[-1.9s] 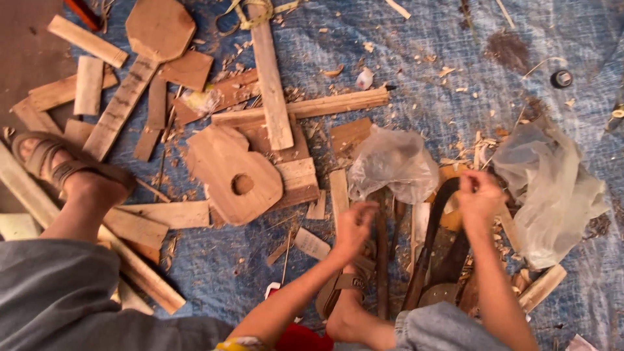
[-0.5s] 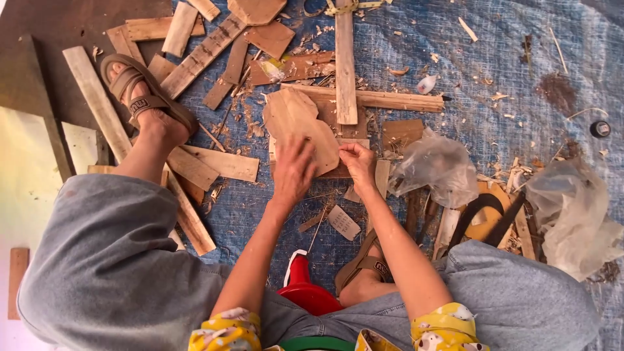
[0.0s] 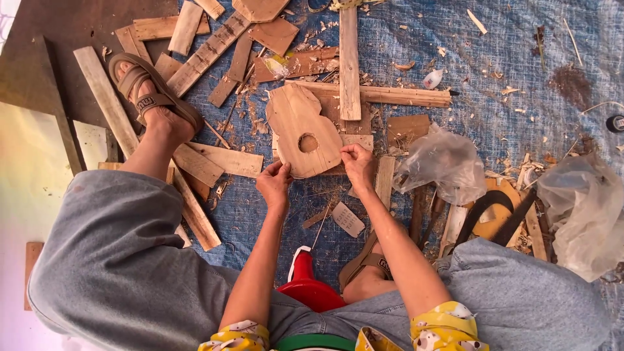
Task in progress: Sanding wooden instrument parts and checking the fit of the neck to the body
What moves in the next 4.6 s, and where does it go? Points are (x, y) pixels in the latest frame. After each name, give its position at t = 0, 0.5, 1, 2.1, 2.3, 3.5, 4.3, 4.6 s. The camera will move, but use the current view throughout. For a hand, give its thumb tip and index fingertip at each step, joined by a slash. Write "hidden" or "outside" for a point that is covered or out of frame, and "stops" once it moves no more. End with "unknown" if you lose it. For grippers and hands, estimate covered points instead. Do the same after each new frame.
left hand: (287, 164)/(282, 162) (294, 152)/(291, 144) (325, 160)/(318, 152) (332, 170)/(327, 148) (333, 164)/(328, 148) (329, 156)/(326, 148) (328, 155)/(327, 153) (331, 155)/(329, 155)
right hand: (343, 156)/(340, 150) (342, 156)/(339, 150) (343, 153)/(342, 148) (345, 153)/(347, 151) (345, 153)/(347, 149) (335, 149)/(337, 146) (331, 152)/(332, 150) (420, 174)/(424, 162)

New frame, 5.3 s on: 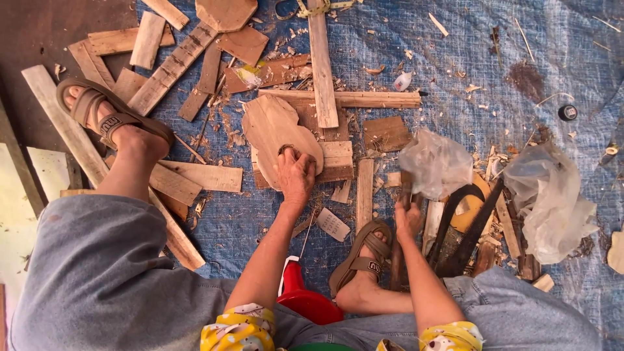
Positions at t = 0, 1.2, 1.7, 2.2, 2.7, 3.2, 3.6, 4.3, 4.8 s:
claw hammer with dark wooden handle: (405, 203) (423, 160) (357, 165) (350, 161) (353, 157) (355, 161) (355, 145) (354, 169) (351, 146)
right hand: (399, 202)/(404, 206) (396, 166)/(405, 157) (348, 173)/(353, 172) (344, 168)/(340, 159) (345, 163)/(347, 156) (344, 171)/(347, 163) (350, 156)/(350, 150) (351, 179)/(353, 171) (343, 160)/(342, 145)

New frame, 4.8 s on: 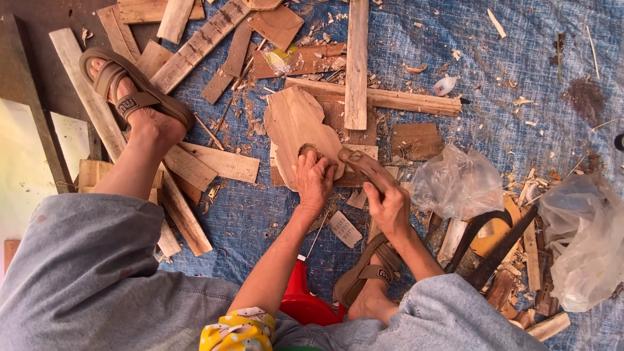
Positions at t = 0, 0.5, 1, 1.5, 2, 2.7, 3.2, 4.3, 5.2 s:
claw hammer with dark wooden handle: (376, 185) (374, 186) (374, 189) (377, 180) (391, 179) (372, 185) (375, 188) (388, 191) (387, 191)
left hand: (336, 167)/(332, 166) (335, 167)/(330, 167) (336, 168)/(331, 163) (337, 168)/(330, 163) (334, 170)/(331, 161) (336, 169)/(328, 171) (335, 170)/(331, 169) (325, 168)/(324, 155) (332, 166)/(330, 162)
right hand: (366, 179)/(367, 160) (357, 180)/(362, 187) (367, 189)/(371, 178) (365, 171)/(367, 156) (383, 180)/(391, 167) (357, 178)/(360, 160) (365, 184)/(369, 165) (377, 179)/(381, 159) (378, 189)/(383, 177)

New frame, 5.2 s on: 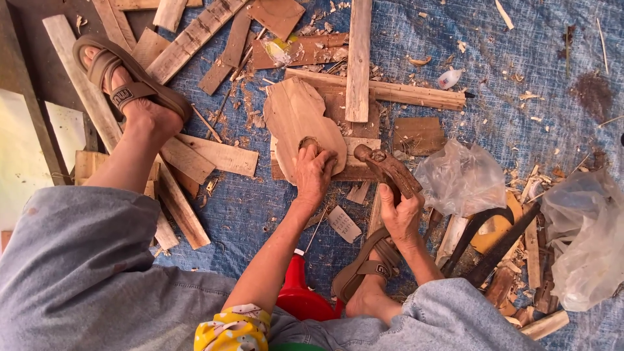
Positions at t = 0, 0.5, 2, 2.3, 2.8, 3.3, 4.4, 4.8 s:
claw hammer with dark wooden handle: (392, 186) (375, 187) (378, 187) (380, 184) (387, 174) (383, 180) (381, 198) (363, 197)
left hand: (336, 161)/(334, 157) (331, 159)/(335, 151) (338, 157)/(335, 155) (329, 160)/(331, 142) (331, 159)/(330, 144) (336, 159)/(330, 147) (320, 170)/(326, 159) (318, 171)/(324, 158)
right hand: (383, 185)/(388, 172) (367, 184)/(373, 175) (369, 187)/(374, 178) (369, 181)/(376, 169) (379, 167)/(380, 159) (375, 180)/(378, 171) (367, 189)/(365, 183) (349, 190)/(353, 180)

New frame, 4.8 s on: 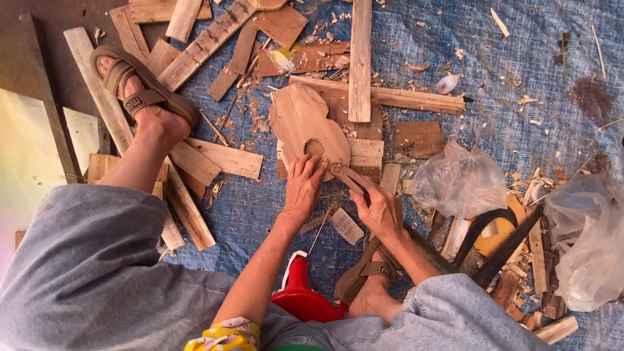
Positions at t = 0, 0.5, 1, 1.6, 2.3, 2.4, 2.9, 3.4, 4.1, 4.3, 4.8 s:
claw hammer with dark wooden handle: (366, 197) (391, 193) (399, 202) (397, 201) (380, 178) (385, 180) (388, 196) (397, 194) (396, 198) (397, 197) (405, 189)
left hand: (322, 173)/(328, 160) (333, 170)/(328, 161) (341, 178)/(343, 156) (337, 173)/(335, 157) (335, 171)/(334, 158) (334, 172)/(333, 159) (339, 183)/(334, 161) (318, 174)/(329, 149) (300, 172)/(299, 176) (304, 170)/(305, 176) (300, 145)/(286, 142)
right hand: (352, 190)/(356, 181) (384, 196)/(390, 189) (390, 204)/(397, 195) (387, 202)/(395, 193) (362, 168)/(369, 159) (367, 163)/(368, 152) (376, 187)/(382, 174) (388, 197)/(395, 190) (388, 201)/(395, 189) (388, 200)/(394, 188) (397, 191)/(400, 181)

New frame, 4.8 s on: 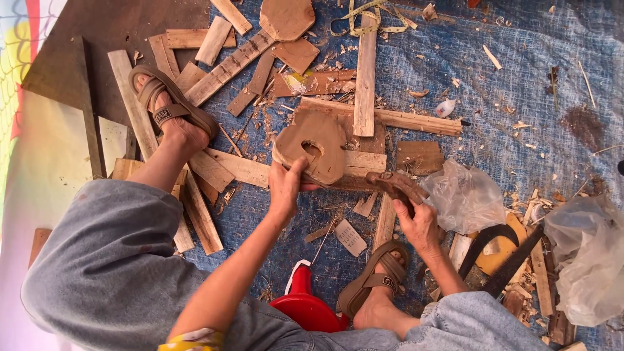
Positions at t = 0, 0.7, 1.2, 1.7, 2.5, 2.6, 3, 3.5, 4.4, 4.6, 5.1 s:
guitar-shaped wooden body with sound hole: (310, 147) (322, 147) (319, 145) (324, 149) (311, 142) (301, 136) (317, 140) stops
claw hammer with dark wooden handle: (405, 200) (387, 200) (396, 197) (391, 204) (390, 209) (397, 202) (397, 198) (382, 188) (395, 182) (379, 175) (395, 190)
left hand: (306, 155)/(293, 153) (317, 150)/(300, 136) (313, 148)/(303, 139) (322, 160)/(305, 144) (301, 161)/(288, 154) (297, 162)/(280, 163) (326, 188)/(327, 209) (331, 166)/(341, 151) stops
right hand: (397, 202)/(401, 193) (369, 187)/(367, 175) (377, 184)/(375, 168) (373, 192)/(376, 181) (374, 204)/(374, 199) (387, 200)/(386, 190) (390, 199)/(390, 190) (374, 186)/(376, 179) (382, 174)/(382, 166) (363, 169)/(374, 187) (388, 190)/(393, 179)

